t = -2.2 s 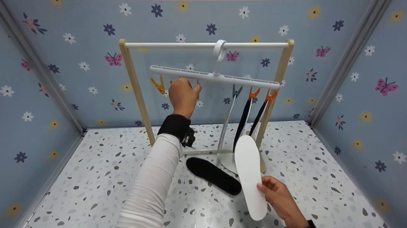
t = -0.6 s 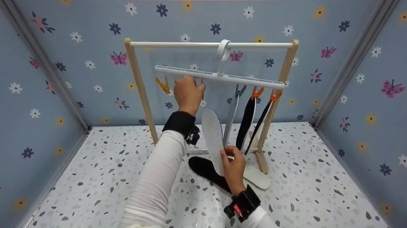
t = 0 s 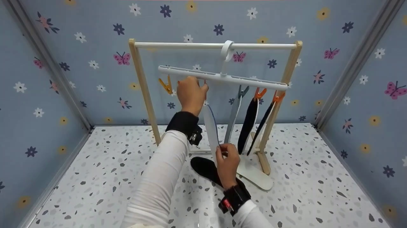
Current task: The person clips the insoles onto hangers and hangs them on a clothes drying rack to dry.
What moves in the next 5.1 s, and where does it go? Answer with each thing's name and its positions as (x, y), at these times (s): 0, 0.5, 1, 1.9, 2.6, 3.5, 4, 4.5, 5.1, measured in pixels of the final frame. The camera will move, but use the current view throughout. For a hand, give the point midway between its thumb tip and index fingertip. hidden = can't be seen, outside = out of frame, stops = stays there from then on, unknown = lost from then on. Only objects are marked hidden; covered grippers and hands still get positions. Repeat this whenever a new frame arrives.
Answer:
white insole with blue edge: (212, 133) (209, 130) (210, 128) (210, 127) (209, 126) (211, 130) (206, 129) (203, 128) (203, 128)
left hand: (199, 85) (200, 84) (199, 84) (200, 84) (197, 86) (197, 84) (197, 83) (195, 85) (192, 90)
right hand: (214, 144) (210, 141) (211, 140) (211, 139) (208, 138) (210, 147) (211, 157) (224, 162) (240, 167)

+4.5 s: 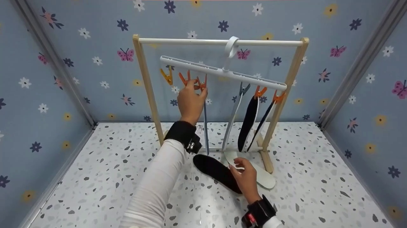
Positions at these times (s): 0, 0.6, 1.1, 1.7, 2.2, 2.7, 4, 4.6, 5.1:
white insole with green edge: (254, 172) (254, 172) (254, 172) (246, 171) (254, 171) (258, 170) (258, 174) (255, 181) (253, 191)
left hand: (199, 82) (196, 87) (183, 86) (179, 80) (179, 74) (184, 74) (186, 77) stops
right hand: (226, 160) (243, 165) (252, 166) (253, 169) (252, 174) (251, 174) (251, 174) (250, 181) (248, 187)

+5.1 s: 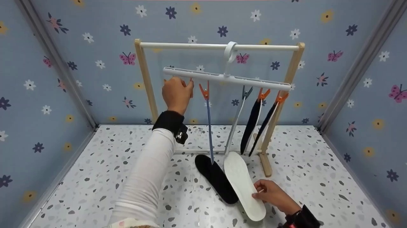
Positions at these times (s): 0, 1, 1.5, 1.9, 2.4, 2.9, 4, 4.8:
white insole with green edge: (244, 185) (226, 179) (209, 161) (202, 146) (197, 139) (198, 137) (197, 128) (195, 127)
right hand: (247, 189) (230, 188) (212, 172) (204, 160) (198, 155) (197, 152) (196, 143) (195, 142)

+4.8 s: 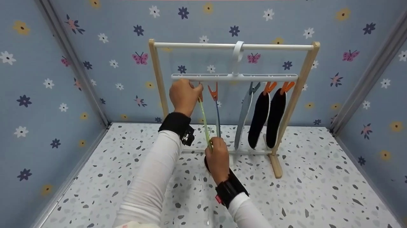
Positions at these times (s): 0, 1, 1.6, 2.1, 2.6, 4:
black insole: (209, 165) (209, 165) (221, 175) (223, 176) (223, 177) (225, 188)
left hand: (193, 87) (192, 86) (191, 86) (192, 95) (184, 106) (175, 123)
right hand: (205, 141) (208, 151) (222, 173) (226, 179) (227, 180) (228, 192)

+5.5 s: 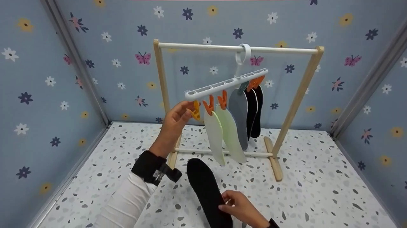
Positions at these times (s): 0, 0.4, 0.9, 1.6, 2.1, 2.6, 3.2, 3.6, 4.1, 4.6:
black insole: (209, 194) (208, 193) (208, 191) (209, 176) (208, 169) (210, 162) (208, 159) (208, 159) stops
right hand: (215, 201) (215, 200) (214, 198) (214, 185) (214, 179) (213, 173) (213, 171) (212, 171) stops

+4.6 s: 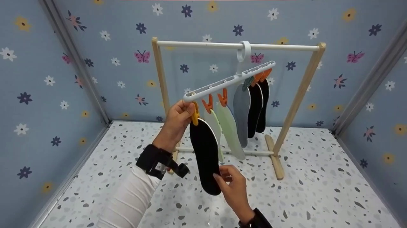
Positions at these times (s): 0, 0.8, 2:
left hand: (190, 101) (189, 104) (175, 136)

